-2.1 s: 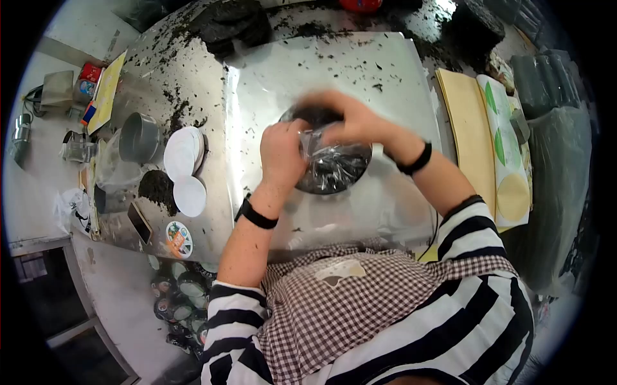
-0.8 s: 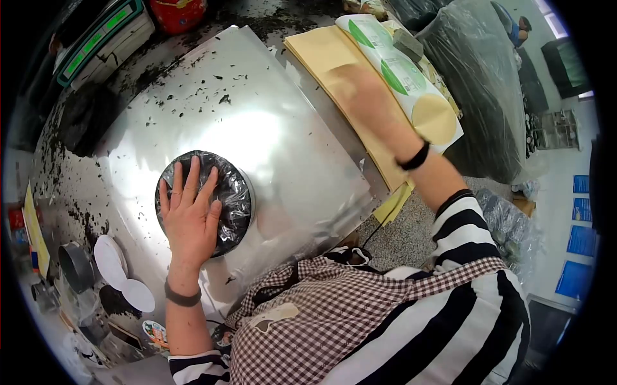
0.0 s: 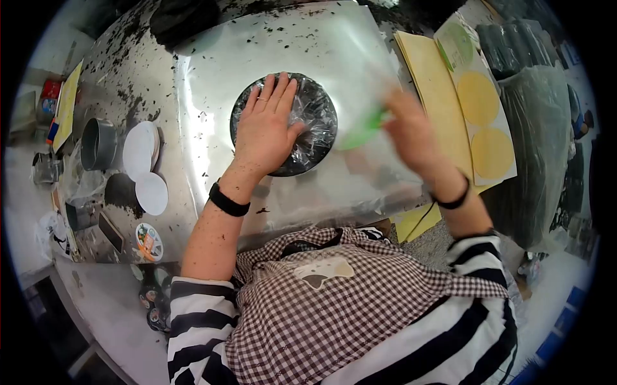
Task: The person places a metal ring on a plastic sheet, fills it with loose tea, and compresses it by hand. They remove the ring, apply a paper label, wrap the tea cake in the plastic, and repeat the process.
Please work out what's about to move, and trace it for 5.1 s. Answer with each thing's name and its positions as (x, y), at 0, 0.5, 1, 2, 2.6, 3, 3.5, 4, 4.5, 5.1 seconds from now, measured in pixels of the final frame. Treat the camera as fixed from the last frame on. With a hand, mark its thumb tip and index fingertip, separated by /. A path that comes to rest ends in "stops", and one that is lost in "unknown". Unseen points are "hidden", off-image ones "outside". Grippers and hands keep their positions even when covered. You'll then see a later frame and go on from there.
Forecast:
grey metal ring mold: (284, 124) (284, 124) (284, 124) (429, 160) (382, 134) (275, 218) (275, 108) stops
round green and white label: (369, 114) (274, 117) (290, 118) (307, 154) hidden hidden hidden hidden hidden hidden
clear plastic sheet: hidden hidden hidden (288, 167) (286, 148) (285, 169) (293, 137) (291, 125) stops
round white paper: (151, 193) (151, 193) (151, 193) (151, 193) (151, 193) (151, 193) (151, 193) (159, 197) (246, 106) hidden
dark tea portion: hidden hidden hidden hidden hidden hidden hidden outside outside (266, 92)
left hand: (300, 122)/(296, 84) (302, 129)/(300, 95) (291, 141)/(264, 89) (358, 133)/(354, 87) (247, 217)/(242, 212) (230, 88)/(223, 115) (240, 221)/(242, 217) (168, 218)/(161, 211) (247, 137)/(247, 127) (278, 132)/(260, 70)
right hand: (391, 124)/(384, 92) (266, 134)/(267, 77) (273, 152)/(255, 134) (468, 176)/(472, 135) (405, 145)/(400, 118) (361, 255)/(371, 243) (377, 281)/(355, 269) (351, 16)/outside outside (320, 122)/(283, 104)

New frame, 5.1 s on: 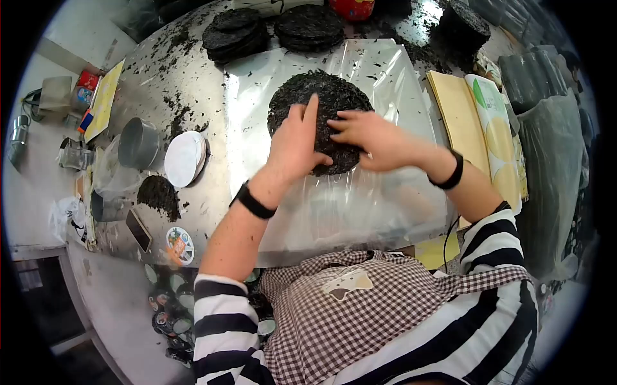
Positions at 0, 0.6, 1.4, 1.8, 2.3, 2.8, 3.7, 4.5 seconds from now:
clear plastic sheet: (333, 164) (333, 164) (333, 164) (333, 164) (333, 164) (335, 149) (332, 150) (325, 160)
dark tea portion: (320, 121) (326, 138) (312, 143) hidden hidden hidden hidden hidden
dark tea portion: (308, 28) (308, 28) (312, 68) (328, 138) (329, 138) (328, 136) (327, 159) (327, 159)
left hand: (323, 156)/(313, 101) (334, 177)/(316, 114) (253, 90)/(283, 92) (325, 157)/(313, 115) (324, 146)/(319, 124) (351, 147)/(336, 105) (297, 142)/(299, 112) (355, 163)/(353, 126)
right hand: (360, 151)/(331, 133) (340, 139)/(331, 126) (369, 98)/(338, 66) (350, 148)/(336, 127) (339, 142)/(329, 127) (413, 164)/(410, 137) (366, 148)/(358, 120) (444, 93)/(448, 83)

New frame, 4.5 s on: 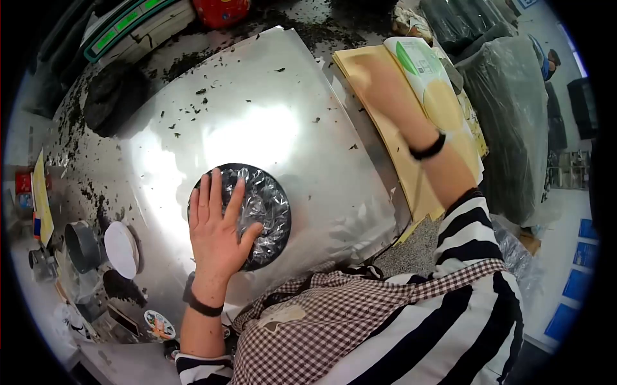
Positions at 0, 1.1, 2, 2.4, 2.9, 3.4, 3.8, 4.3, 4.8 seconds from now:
grey metal ring mold: (239, 217) (239, 217) (228, 226) (315, 279) (323, 223) (230, 251) (227, 190) stops
round green and white label: (416, 59) (222, 225) (216, 249) (216, 249) hidden hidden hidden hidden hidden
clear plastic sheet: hidden hidden hidden (224, 309) (245, 209) (256, 228) (249, 184) stops
round white paper: hidden hidden hidden hidden hidden hidden hidden (121, 250) (134, 265)
left hand: (258, 223)/(241, 181) (240, 217)/(234, 186) (252, 236)/(237, 205) (299, 359)/(303, 347) (233, 288)/(228, 287) (180, 272)/(175, 273) (232, 289)/(232, 284) (157, 271)/(143, 264) (148, 272)/(140, 268)
right hand: (354, 81)/(356, 65) (269, 232)/(244, 202) (255, 205)/(236, 181) (376, 258)/(368, 235) (349, 218)/(344, 195) (266, 289)/(270, 282) (360, 324)/(332, 311) (176, 85)/(161, 63) (123, 102)/(115, 95)

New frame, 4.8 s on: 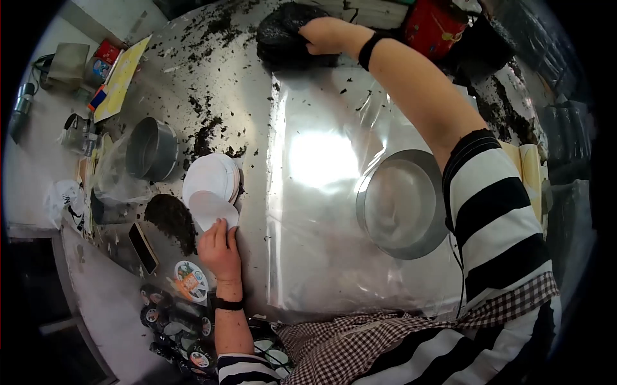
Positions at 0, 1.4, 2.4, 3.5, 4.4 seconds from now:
clear plastic sheet: (376, 197) (376, 197) (376, 197) (376, 197) (392, 214)
round white paper: (213, 212) (222, 225) stops
dark tea portion: (294, 35) (440, 189) (404, 215) hidden hidden
dark tea portion: hidden (387, 81) (296, 40) (434, 245) (406, 219)
dark tea portion: hidden hidden hidden (352, 71) (310, 41)
left hand: (229, 230)/(222, 221) (389, 247)/(387, 248) (387, 231)/(389, 186) (416, 261)/(420, 198) (296, 52)/(258, 56)
right hand: (313, 50)/(304, 37) (478, 234)/(482, 220) (312, 53)/(286, 32) (442, 262)/(427, 239) (449, 177)/(453, 183)

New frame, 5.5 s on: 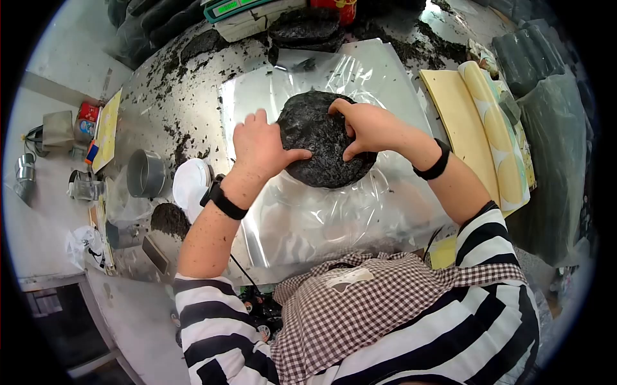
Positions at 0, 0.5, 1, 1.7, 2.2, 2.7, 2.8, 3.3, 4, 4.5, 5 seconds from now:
clear plastic sheet: (333, 159) (333, 159) (350, 158) (336, 157) (322, 159) (325, 161) (333, 153) (345, 161) (342, 160) (341, 167) (341, 167)
dark tea portion: (326, 139) (338, 143) (341, 141) (340, 163) stops
yellow label backing sheet: (497, 133) (497, 133) (497, 133) (497, 133) (497, 133) (497, 133) (497, 133) (497, 133) (497, 133) (486, 149) (475, 142)
left hand: (302, 155)/(276, 115) (350, 168)/(337, 119) (360, 158)/(374, 131) (349, 233)/(348, 236) (264, 163)/(265, 156) (329, 187)/(280, 142) (343, 162)/(304, 123) (323, 152)/(321, 129) (363, 177)/(360, 130) (355, 163)/(365, 137) (353, 167)/(365, 141)
right hand: (349, 159)/(336, 113) (358, 163)/(349, 127) (393, 129)/(406, 142) (341, 146)/(337, 128) (337, 164)/(323, 130) (338, 164)/(326, 136) (348, 166)/(335, 140) (352, 171)/(340, 157) (365, 168)/(363, 143) (499, 190)/(494, 180) (497, 183)/(503, 175)

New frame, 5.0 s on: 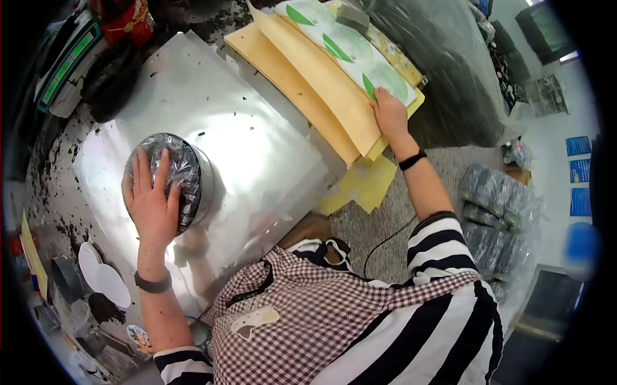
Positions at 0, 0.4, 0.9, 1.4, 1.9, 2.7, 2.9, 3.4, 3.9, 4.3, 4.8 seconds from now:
grey metal ring mold: (170, 184) (170, 184) (170, 184) (170, 184) (170, 184) (189, 229) (257, 113) (230, 135) (144, 264) (146, 179) (146, 179)
round green and white label: (386, 84) (384, 80) (221, 136) (134, 197) (156, 186) (145, 209) (145, 209) hidden hidden hidden hidden
clear plastic sheet: hidden hidden hidden hidden hidden (162, 215) (162, 215) (167, 213) (144, 232) (161, 195) (148, 183)
left hand: (170, 184)/(164, 151) (171, 183)/(164, 151) (166, 186)/(154, 160) (159, 198)/(143, 167) (137, 213)/(122, 186) (243, 366)/(244, 339) (163, 175)/(147, 136) (181, 289)/(175, 284) (76, 232)/(75, 232) (172, 289)/(172, 283) (128, 297)/(117, 293)
right hand: (372, 100)/(374, 88) (381, 95)/(383, 95) (251, 133)/(222, 108) (138, 222)/(121, 173) (162, 220)/(142, 204) (226, 208)/(215, 224) (307, 88)/(286, 75) (256, 182)/(247, 159) (193, 282)/(188, 273) (286, 291)/(248, 285) (201, 79)/(195, 46)

